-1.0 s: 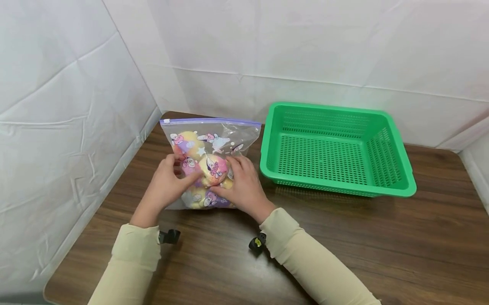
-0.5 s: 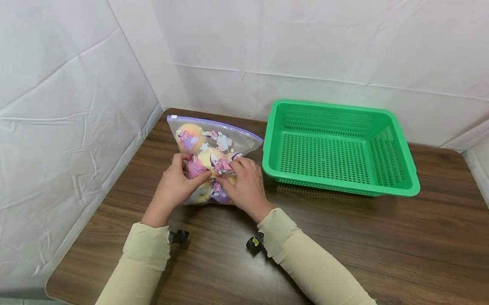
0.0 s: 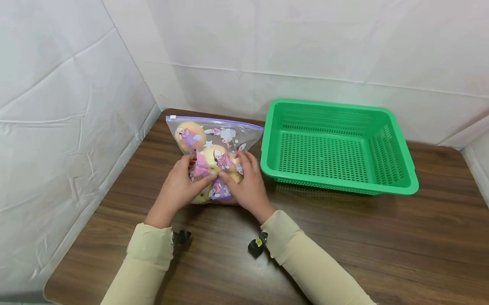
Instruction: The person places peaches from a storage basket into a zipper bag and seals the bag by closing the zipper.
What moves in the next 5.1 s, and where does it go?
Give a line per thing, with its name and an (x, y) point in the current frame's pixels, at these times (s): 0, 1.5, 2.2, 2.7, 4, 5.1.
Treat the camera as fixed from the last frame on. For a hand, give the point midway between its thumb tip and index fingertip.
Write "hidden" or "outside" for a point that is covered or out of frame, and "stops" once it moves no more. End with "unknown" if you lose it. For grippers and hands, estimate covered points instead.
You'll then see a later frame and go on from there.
left hand: (203, 166) (206, 165) (209, 158) (199, 157) (196, 150) (198, 146)
right hand: (226, 161) (224, 164) (226, 159) (228, 159) (205, 161) (209, 158)

